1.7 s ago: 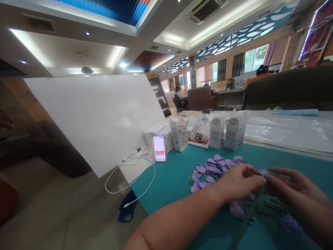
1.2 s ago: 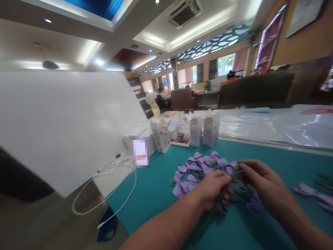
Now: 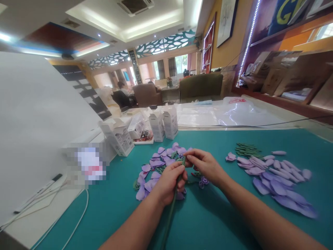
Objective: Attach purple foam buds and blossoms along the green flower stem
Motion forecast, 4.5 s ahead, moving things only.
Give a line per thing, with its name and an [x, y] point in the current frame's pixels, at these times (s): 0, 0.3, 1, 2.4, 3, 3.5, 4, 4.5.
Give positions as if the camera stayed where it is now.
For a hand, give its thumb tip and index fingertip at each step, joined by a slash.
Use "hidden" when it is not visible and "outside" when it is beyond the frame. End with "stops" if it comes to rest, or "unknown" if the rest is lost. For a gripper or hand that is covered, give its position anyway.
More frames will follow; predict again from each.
left hand: [189, 166]/[186, 167] [183, 161]/[186, 161] [178, 157]/[181, 160] [184, 161]/[188, 166] [189, 165]/[192, 172] stops
right hand: [186, 155]/[184, 156] [202, 145]/[200, 146] [197, 172]/[198, 177] [194, 166]/[193, 168] [189, 156]/[190, 155] [188, 156]/[190, 157] stops

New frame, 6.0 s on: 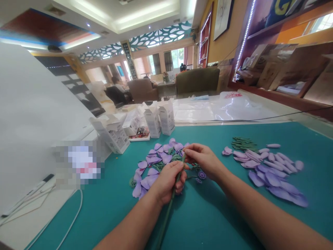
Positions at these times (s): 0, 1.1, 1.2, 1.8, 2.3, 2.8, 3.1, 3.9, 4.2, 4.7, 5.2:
left hand: [185, 163]/[188, 167] [186, 161]/[187, 169] [185, 161]/[186, 168] [182, 160]/[187, 160] [180, 164]/[183, 156] [177, 164]/[179, 155] [178, 163]/[180, 155] [187, 166]/[189, 160] stops
right hand: [183, 150]/[185, 153] [180, 156]/[185, 156] [180, 154]/[185, 156] [197, 143]/[197, 142] [199, 146]/[200, 150] [206, 163]/[196, 162] [199, 164]/[196, 167] [190, 152]/[191, 153] [189, 154]/[190, 155] stops

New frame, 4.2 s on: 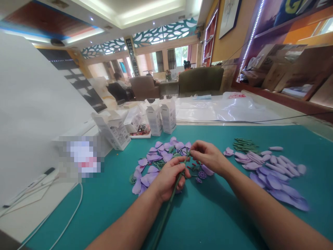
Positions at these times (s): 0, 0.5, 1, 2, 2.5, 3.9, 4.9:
long green flower stem: [171, 199] [170, 199] [170, 199] [169, 199] [164, 199] [165, 198] [173, 199]
left hand: [187, 165]/[189, 159] [188, 165]/[188, 159] [187, 165]/[188, 159] [186, 165]/[187, 160] [180, 159]/[181, 154] [180, 159]/[185, 155] [186, 161]/[191, 166]
right hand: [190, 153]/[192, 154] [190, 153]/[191, 154] [191, 153]/[191, 155] [191, 155]/[190, 158] [191, 148]/[190, 153] [195, 171]/[193, 173] [193, 155]/[188, 158]

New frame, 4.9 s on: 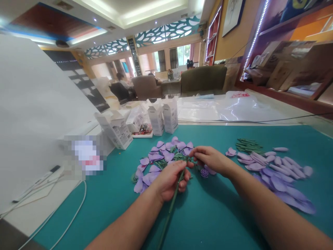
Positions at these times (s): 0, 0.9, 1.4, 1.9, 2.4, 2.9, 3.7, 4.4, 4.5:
right hand: [194, 155]/[189, 158] [197, 162]/[197, 165] [192, 151]/[192, 148] [188, 151]/[192, 150] [188, 151]/[191, 150] [188, 151]/[191, 151] [187, 151]/[190, 150] [188, 150]/[192, 150] [188, 149]/[193, 150]

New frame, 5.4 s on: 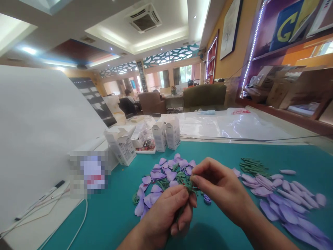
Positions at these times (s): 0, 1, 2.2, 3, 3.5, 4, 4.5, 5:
long green flower stem: [176, 217] [185, 205] [180, 210] [169, 201] [173, 202] [174, 203] [174, 206] [174, 210]
left hand: [188, 188]/[193, 204] [194, 192]/[200, 200] [192, 185]/[193, 189] [179, 174]/[179, 172] [182, 177]/[183, 176] [183, 178]/[184, 177] [183, 179]/[186, 180] [185, 181]/[186, 180]
right hand: [190, 178]/[194, 178] [204, 158]/[206, 155] [190, 169]/[191, 173] [203, 176]/[199, 179] [198, 189]/[199, 192] [191, 181]/[193, 182] [188, 173]/[192, 173] [184, 175]/[188, 176]

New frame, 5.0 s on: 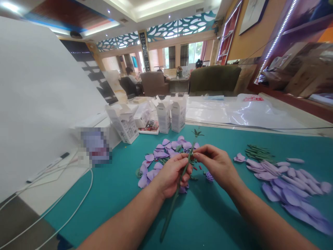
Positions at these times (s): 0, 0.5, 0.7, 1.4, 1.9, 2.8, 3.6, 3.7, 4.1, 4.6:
left hand: [192, 159]/[193, 158] [191, 159]/[191, 158] [191, 159]/[191, 158] [191, 160]/[190, 158] [190, 162]/[191, 158] stops
right hand: [192, 154]/[194, 155] [194, 155]/[194, 157] [195, 156]/[194, 159] [195, 157]/[195, 164] [195, 157]/[195, 163] [194, 158]/[195, 165] [194, 158]/[193, 162] stops

